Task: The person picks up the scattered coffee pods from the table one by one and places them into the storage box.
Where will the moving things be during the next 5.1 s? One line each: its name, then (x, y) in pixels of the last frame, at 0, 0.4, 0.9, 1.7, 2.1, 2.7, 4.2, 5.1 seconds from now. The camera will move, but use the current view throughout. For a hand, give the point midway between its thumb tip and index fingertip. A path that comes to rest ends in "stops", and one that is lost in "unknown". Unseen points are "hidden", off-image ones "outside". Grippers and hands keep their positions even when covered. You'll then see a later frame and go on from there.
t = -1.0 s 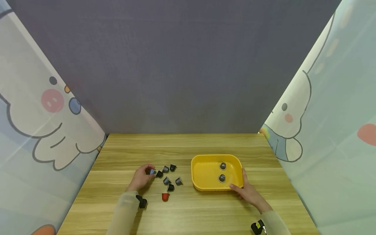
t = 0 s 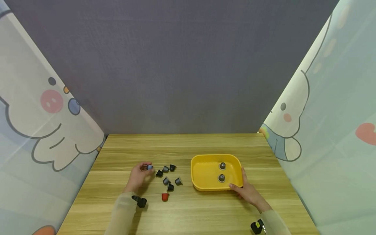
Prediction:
blue coffee pod: (150, 168) (154, 163) (159, 161) (169, 164) (174, 164) (178, 163) (186, 165) (186, 160)
left hand: (150, 170) (154, 165) (159, 164) (171, 166) (175, 167) (180, 166) (188, 169) (190, 162)

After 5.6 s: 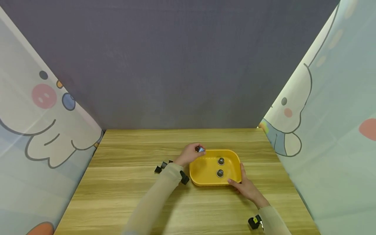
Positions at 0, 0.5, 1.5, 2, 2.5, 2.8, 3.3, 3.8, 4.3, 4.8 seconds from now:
blue coffee pod: (201, 150) (221, 153) (223, 166) stops
left hand: (206, 154) (226, 158) (231, 158) (208, 152) (174, 152) (158, 159) (154, 170) (156, 173) (158, 174) (155, 170)

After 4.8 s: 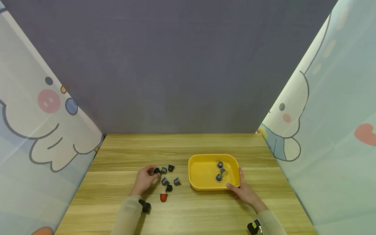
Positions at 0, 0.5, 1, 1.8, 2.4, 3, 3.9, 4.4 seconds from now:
black coffee pod: (157, 170) (161, 164) (175, 157) (196, 152) (206, 156) (213, 160) (222, 163) (223, 170)
left hand: (156, 175) (160, 168) (175, 160) (198, 155) (207, 159) (215, 164) (225, 169) (225, 173)

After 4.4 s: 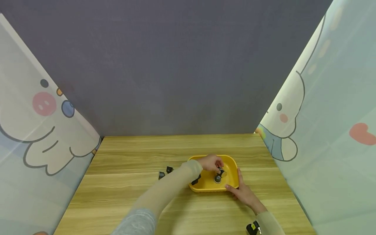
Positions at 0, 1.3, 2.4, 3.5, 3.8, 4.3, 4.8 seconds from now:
left hand: (223, 174) (214, 164) (186, 166) (163, 167) (160, 173) (160, 178) (160, 179)

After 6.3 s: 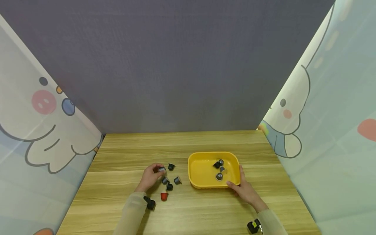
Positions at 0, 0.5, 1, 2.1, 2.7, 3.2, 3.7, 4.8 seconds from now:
gray coffee pod: (162, 170) (163, 168) (168, 160) (187, 159) (201, 162) (212, 162) (217, 165) (214, 177)
left hand: (162, 173) (163, 171) (169, 162) (189, 163) (204, 167) (216, 167) (220, 170) (216, 168)

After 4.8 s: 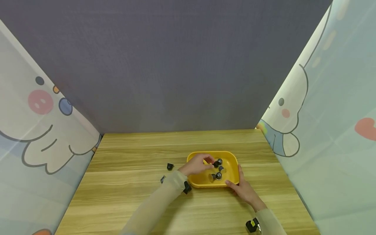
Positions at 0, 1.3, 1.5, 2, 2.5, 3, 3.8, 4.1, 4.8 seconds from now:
left hand: (215, 168) (179, 166) (175, 168) (169, 171) (168, 176) (169, 178) (166, 178) (166, 181) (164, 182)

